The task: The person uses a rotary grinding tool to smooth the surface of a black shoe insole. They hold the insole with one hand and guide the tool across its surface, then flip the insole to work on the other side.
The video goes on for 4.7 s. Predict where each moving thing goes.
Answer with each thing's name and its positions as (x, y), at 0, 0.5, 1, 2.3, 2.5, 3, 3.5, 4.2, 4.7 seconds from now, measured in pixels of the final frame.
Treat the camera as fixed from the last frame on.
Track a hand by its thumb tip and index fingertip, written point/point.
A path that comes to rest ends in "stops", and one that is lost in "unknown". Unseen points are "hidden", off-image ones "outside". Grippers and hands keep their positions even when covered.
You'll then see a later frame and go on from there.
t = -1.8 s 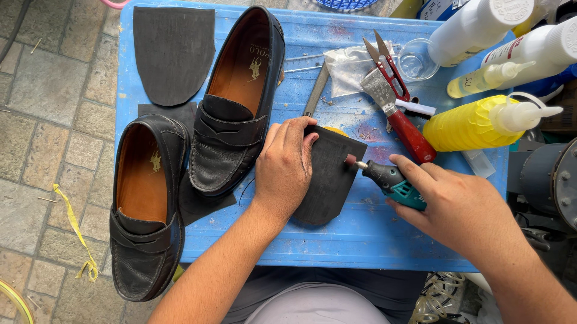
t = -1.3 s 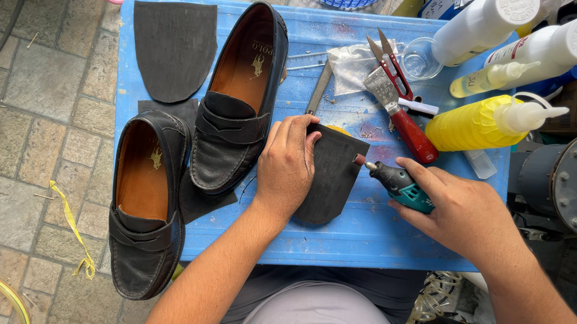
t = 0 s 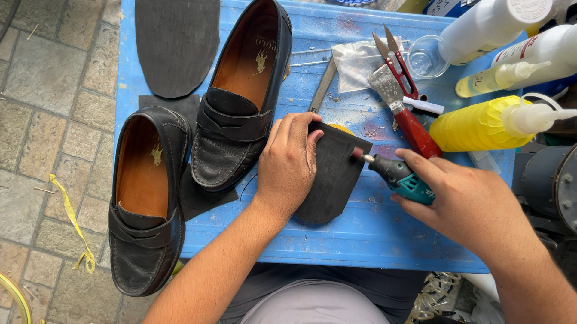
black shoe insole: (330, 174) (330, 174) (329, 171) (338, 157) (340, 155) stops
teal and black rotary grinding tool: (407, 182) (392, 209) (398, 210) (410, 195) (409, 193) (411, 192) (394, 213) (404, 194) (390, 217)
silver utility knife: (323, 85) (323, 85) (323, 85) (323, 85) (323, 85) (322, 67) stops
left hand: (320, 132)/(315, 119) (319, 131)/(315, 118) (319, 132)/(308, 113) (317, 128)/(304, 117) (321, 125)/(310, 118) (323, 119)/(311, 117) stops
right hand: (400, 205)/(402, 152) (387, 228)/(382, 175) (383, 234)/(383, 182) (388, 217)/(405, 174) (387, 215)/(404, 172) (389, 213)/(404, 171) (380, 231)/(388, 184) (388, 214)/(400, 171) (380, 235)/(382, 187)

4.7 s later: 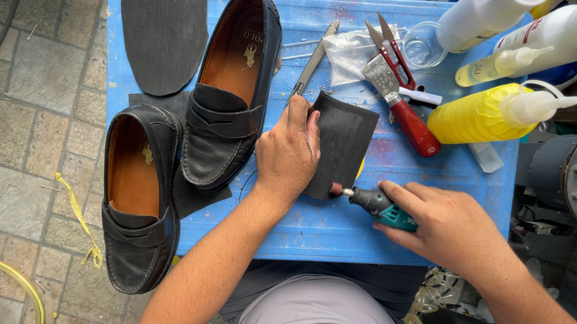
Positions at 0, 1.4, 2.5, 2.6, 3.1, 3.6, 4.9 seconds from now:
black shoe insole: (338, 146) (338, 145) (338, 146) (338, 147) (338, 146) (338, 146) (350, 128)
teal and black rotary grinding tool: (389, 212) (390, 215) (399, 202) (404, 189) (405, 187) (389, 220) (400, 203)
left hand: (316, 114)/(307, 111) (315, 113)/(306, 109) (316, 114)/(305, 111) (316, 115)/(304, 112) (316, 115)/(304, 112) (315, 114)/(304, 109) (332, 91)/(319, 82)
right hand: (378, 230)/(380, 181) (381, 232)/(379, 185) (392, 221)/(395, 175) (393, 211)/(399, 164) (392, 205)/(401, 158) (382, 232)/(379, 189) (392, 219)/(395, 173)

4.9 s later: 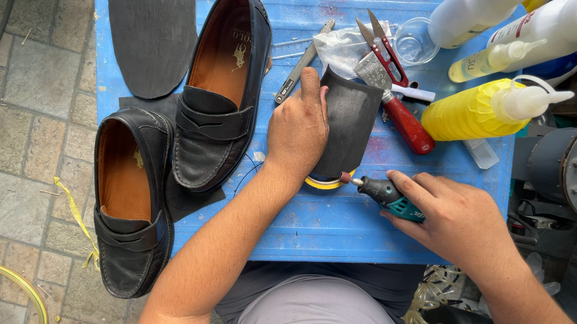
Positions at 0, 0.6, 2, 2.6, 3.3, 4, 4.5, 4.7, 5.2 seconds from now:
black shoe insole: (344, 126) (338, 126) (339, 129) (340, 129) (340, 130) (330, 159) (333, 160) stops
teal and black rotary grinding tool: (397, 201) (410, 195) (402, 201) (411, 177) (403, 208) (421, 184) (413, 171) (412, 171) (410, 180)
left hand: (326, 90)/(312, 81) (338, 132)/(329, 93) (339, 149)/(326, 122) (333, 144)/(328, 121) (333, 146)/(328, 123) (333, 142)/(317, 88) (329, 137)/(310, 110) (330, 133)/(312, 111) (328, 132)/(312, 111)
right hand: (388, 217)/(391, 171) (392, 216)/(407, 169) (396, 221)/(396, 175) (401, 200)/(408, 152) (396, 226)/(395, 180) (398, 205)/(421, 159) (397, 192)/(419, 145) (395, 192)/(416, 147) (393, 202)/(408, 157)

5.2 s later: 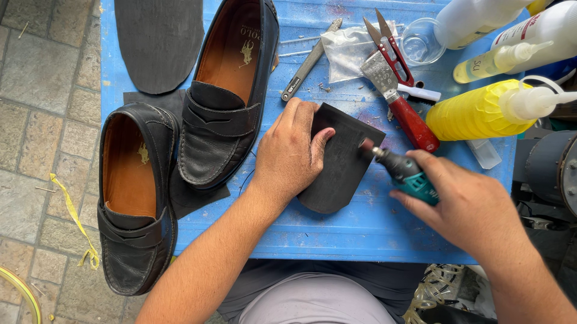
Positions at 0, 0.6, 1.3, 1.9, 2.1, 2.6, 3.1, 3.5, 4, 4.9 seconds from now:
teal and black rotary grinding tool: (412, 179) (412, 175) (409, 180) (401, 195) (412, 178) (409, 180) (406, 181) (406, 183) (407, 195) (409, 181)
left hand: (332, 131)/(316, 109) (332, 128)/(319, 109) (333, 124)/(321, 117) (333, 122)/(323, 115) (333, 122)/(323, 115) (333, 123)/(321, 116) (332, 122)/(321, 118) (332, 121)/(322, 117) (328, 118)/(317, 114) (332, 113)/(315, 110)
right hand: (395, 201)/(411, 157) (395, 196)/(411, 145) (393, 199)/(410, 151) (388, 213)/(394, 162) (398, 199)/(408, 149) (397, 202)/(406, 154) (398, 201)/(402, 151) (399, 205)/(402, 155) (399, 217)/(409, 174) (388, 201)/(408, 160)

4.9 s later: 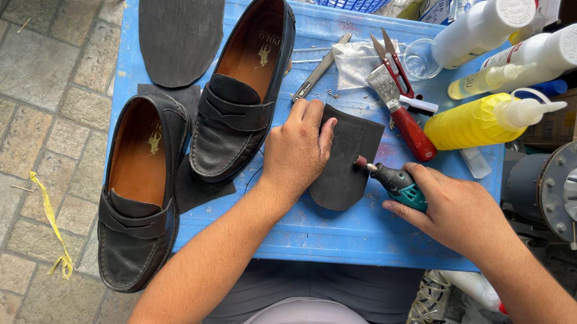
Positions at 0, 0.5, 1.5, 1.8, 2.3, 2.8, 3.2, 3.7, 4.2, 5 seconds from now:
black shoe insole: (345, 157) (345, 158) (347, 145) stops
teal and black rotary grinding tool: (405, 190) (405, 192) (402, 198) (398, 196) (399, 194) (395, 207) (392, 212) (390, 216) (394, 213) (396, 208)
left hand: (335, 121)/(319, 117) (336, 121)/(321, 118) (342, 108)/(327, 103) (340, 105)/(328, 100) (336, 103)/(325, 97) stops
right hand: (385, 209)/(404, 171) (388, 213)/(408, 175) (386, 217)/(401, 178) (383, 217)/(398, 177) (384, 216)/(398, 178) (379, 226)/(392, 185) (379, 228)/(389, 186) (380, 232)/(387, 189) (382, 230)/(389, 187) (384, 228)/(393, 185)

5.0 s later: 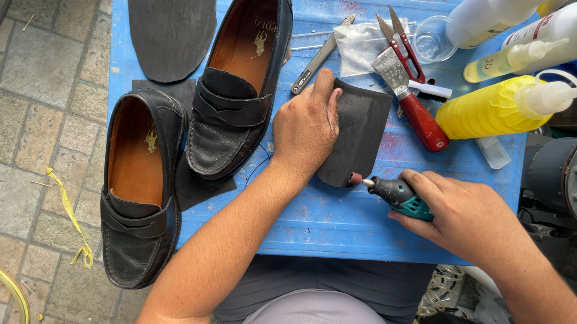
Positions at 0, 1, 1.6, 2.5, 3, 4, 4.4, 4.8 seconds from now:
black shoe insole: (352, 134) (350, 136) (350, 138) (349, 139) (357, 154) (348, 161) (335, 145) (328, 147)
teal and black rotary grinding tool: (406, 200) (402, 206) (421, 162) (470, 202) (447, 217) (452, 197) (460, 197) (445, 195)
left hand: (340, 92)/(330, 87) (335, 93)/(326, 88) (349, 98)/(332, 90) (343, 102)/(346, 102) (341, 104)/(366, 126) (334, 106)/(372, 121) (328, 102)/(362, 119) (315, 89)/(357, 117)
right hand: (393, 221)/(402, 176) (392, 224)/(394, 178) (398, 182)/(427, 143) (438, 231)/(436, 178) (424, 253)/(408, 187) (421, 224)/(431, 181) (426, 220)/(437, 179) (420, 216)/(436, 167)

